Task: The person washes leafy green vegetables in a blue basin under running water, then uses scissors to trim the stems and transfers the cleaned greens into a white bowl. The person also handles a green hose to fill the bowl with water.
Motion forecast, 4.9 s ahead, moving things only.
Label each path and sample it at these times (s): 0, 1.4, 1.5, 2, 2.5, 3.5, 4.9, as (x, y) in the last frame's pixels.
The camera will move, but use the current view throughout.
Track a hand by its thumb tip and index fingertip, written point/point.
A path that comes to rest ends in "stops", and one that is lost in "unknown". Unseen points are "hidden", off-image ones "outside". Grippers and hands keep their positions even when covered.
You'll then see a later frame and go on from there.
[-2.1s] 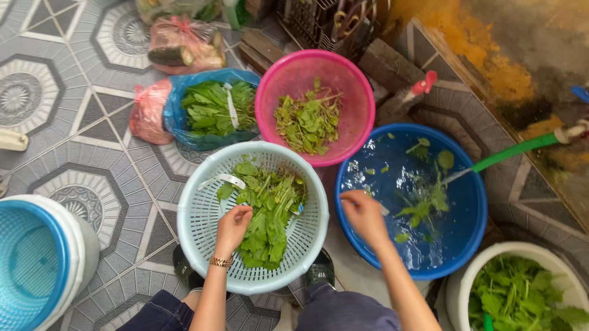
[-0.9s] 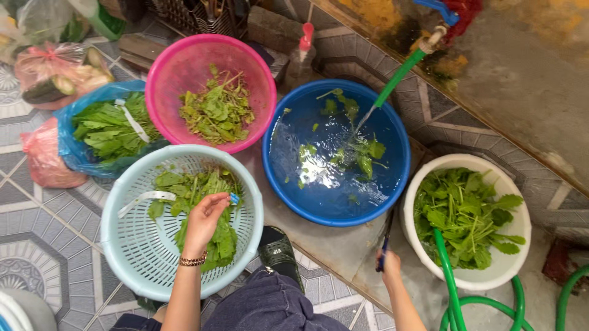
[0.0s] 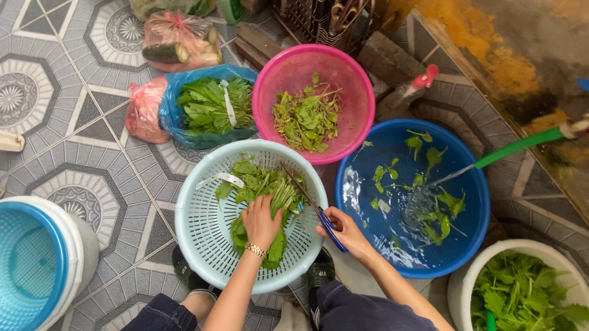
blue-handled scissors: (318, 211) (294, 215) (293, 216) (313, 158) (332, 129) (342, 147) (325, 159)
bunch of leafy greens: (262, 198) (235, 202) (233, 200) (264, 155) (277, 119) (280, 115) (387, 157)
left hand: (281, 211)/(272, 198) (239, 216)/(236, 194) (239, 216)/(240, 193) (272, 162)/(280, 152) (290, 122)/(295, 117) (291, 115)/(288, 109) (273, 202)/(260, 194)
right hand: (315, 229)/(320, 223) (305, 250)/(308, 223) (309, 255)/(309, 221) (318, 193)/(319, 166) (327, 146)/(331, 149) (337, 166)/(336, 163) (325, 181)/(326, 188)

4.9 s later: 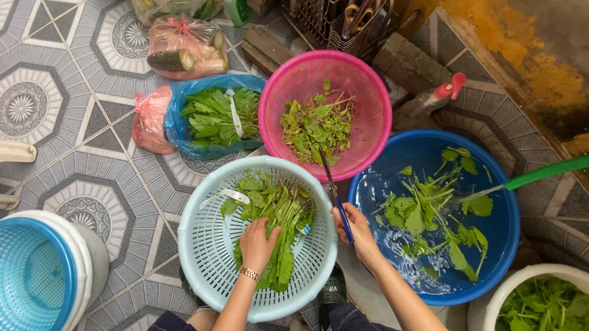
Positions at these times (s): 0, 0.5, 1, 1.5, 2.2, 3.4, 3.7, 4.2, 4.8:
blue-handled scissors: (334, 190) (335, 192) (332, 194) (332, 194) (324, 202) (343, 164) (349, 157) (354, 155) (323, 173)
bunch of leafy greens: (271, 216) (263, 224) (254, 216) (265, 225) (259, 207) (286, 143) (277, 137) (276, 142) (419, 193)
left hand: (279, 227)/(265, 219) (264, 233)/(259, 221) (272, 230)/(248, 212) (273, 236)/(263, 223) (278, 194)/(280, 179) (303, 143)/(299, 129) (294, 142)/(285, 114) (292, 147)/(279, 116) (441, 177)/(420, 130)
right hand: (334, 211)/(335, 217) (338, 215)/(333, 218) (336, 217)/(332, 219) (336, 220)/(331, 219) (333, 242)/(332, 204) (344, 198)/(344, 184) (346, 173)/(344, 176) (352, 172)/(351, 181) (327, 205)/(325, 203)

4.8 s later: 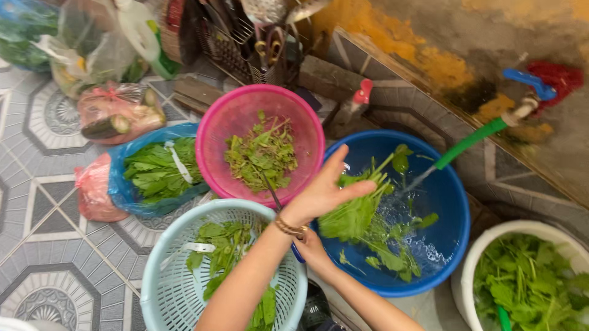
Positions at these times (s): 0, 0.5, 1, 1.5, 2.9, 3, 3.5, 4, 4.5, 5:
blue-handled scissors: (278, 204) (284, 214) (290, 215) (291, 218) (285, 212) (285, 208) (290, 188) (300, 186) (293, 191) (288, 203)
bunch of leafy greens: hidden (255, 291) (255, 283) (246, 279) (206, 224) (214, 218) (221, 207) (237, 177) (238, 195) (241, 197)
left hand: (367, 190)/(342, 148) (240, 232)/(240, 227) (267, 277)/(250, 264) (252, 273)/(238, 265) (211, 221)/(216, 188) (218, 215)/(232, 199) (230, 189)/(242, 196) (248, 164)/(253, 159) (235, 168)/(253, 163) (253, 181)/(243, 161)
right hand: (289, 235)/(288, 232) (288, 236)/(289, 238) (294, 236)/(295, 239) (296, 239)/(298, 244) (299, 261)/(296, 209) (298, 255)/(296, 205) (298, 211)/(305, 203) (306, 202)/(301, 202) (293, 209)/(294, 203) (287, 220)/(290, 211)

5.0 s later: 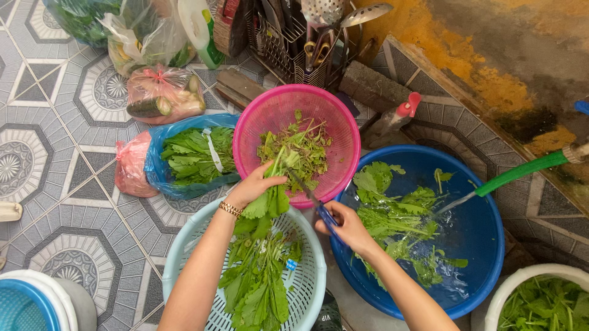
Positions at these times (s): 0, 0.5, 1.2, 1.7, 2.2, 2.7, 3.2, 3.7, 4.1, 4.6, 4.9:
blue-handled scissors: (319, 207) (338, 210) (320, 222) (320, 231) (306, 247) (324, 184) (316, 218) (323, 225) (320, 228) (311, 250) (311, 223)
bunch of leafy greens: (269, 193) (291, 191) (419, 241) (419, 241) (419, 241) (419, 241) hidden hidden hidden hidden hidden
bunch of leafy greens: hidden hidden (245, 248) (234, 266) (237, 243) (259, 186) (422, 238) (410, 251) stops
bunch of leafy greens: hidden hidden hidden hidden hidden hidden hidden (271, 273) (271, 271) (241, 236) (258, 214)
left hand: (286, 179)/(277, 157) (308, 168)/(311, 158) (259, 258)/(249, 250) (243, 259)/(239, 253) (234, 225)/(248, 221) (266, 161)/(278, 164) (423, 216)/(394, 168) (277, 275)/(258, 272) (271, 276)/(258, 265) (241, 252)/(241, 237) (259, 221)/(262, 208)
right hand: (316, 224)/(319, 214) (346, 229)/(333, 237) (324, 246)/(323, 251) (325, 260)/(320, 256) (312, 287)/(313, 248) (323, 202)/(325, 205) (328, 242)/(321, 246) (329, 249)/(323, 251) (326, 253)/(322, 255) (324, 297)/(321, 256) (315, 266)/(318, 223)

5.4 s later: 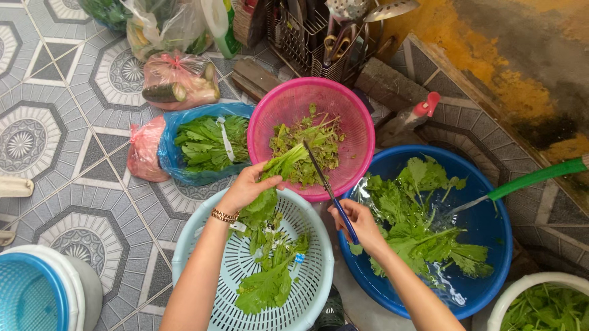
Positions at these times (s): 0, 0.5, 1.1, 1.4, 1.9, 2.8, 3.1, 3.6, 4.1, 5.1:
blue-handled scissors: (329, 191) (331, 235) (324, 218) (323, 227) (321, 222) (337, 209) (333, 210) (324, 227) (320, 241) (312, 255)
bunch of leafy greens: (274, 179) (429, 217) (421, 237) (421, 237) (421, 237) hidden hidden hidden hidden hidden
bunch of leafy greens: (267, 285) (267, 285) (263, 282) (256, 259) (266, 228) (439, 243) stops
small green leaf with stem: hidden hidden hidden hidden hidden hidden (297, 237) (274, 215) hidden hidden
left hand: (280, 180)/(285, 167) (381, 203)/(375, 158) (284, 279)/(273, 267) (261, 256)/(257, 247) (273, 229)/(283, 226) (310, 224)/(299, 223) (306, 236)/(299, 229) (267, 213)/(273, 209) (240, 236)/(236, 230) (222, 233)/(220, 232)
right hand: (334, 212)/(330, 213) (326, 237)/(321, 237) (329, 240)/(323, 241) (331, 261)/(324, 247) (331, 267)/(331, 229) (341, 232)/(334, 230) (337, 235)/(332, 233) (332, 259)/(324, 246) (332, 277)/(319, 255) (319, 284)/(314, 270)

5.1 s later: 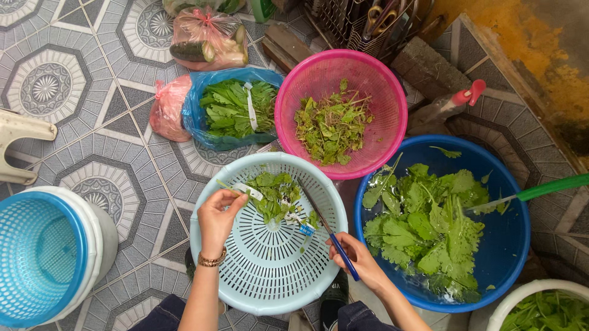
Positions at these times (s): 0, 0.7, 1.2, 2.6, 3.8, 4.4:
blue-handled scissors: (329, 230) (325, 234) (321, 241) (311, 243) (331, 224) (340, 220)
green leaf sprig: hidden hidden (259, 224) (266, 205) hidden hidden
white tie strip with blue end: (248, 190) (246, 189) (258, 198) (240, 206) (272, 221) (269, 221)
left hand: (244, 196)/(241, 195) (250, 201)/(245, 198) (259, 211)/(262, 207) (262, 203)/(258, 206) (267, 242)/(279, 239) (244, 223)/(244, 222)
right hand: (333, 258)/(328, 245) (329, 258)/(326, 248) (338, 276)/(320, 256) (319, 270)/(320, 257) (336, 249)/(330, 249) (337, 250)/(342, 243)

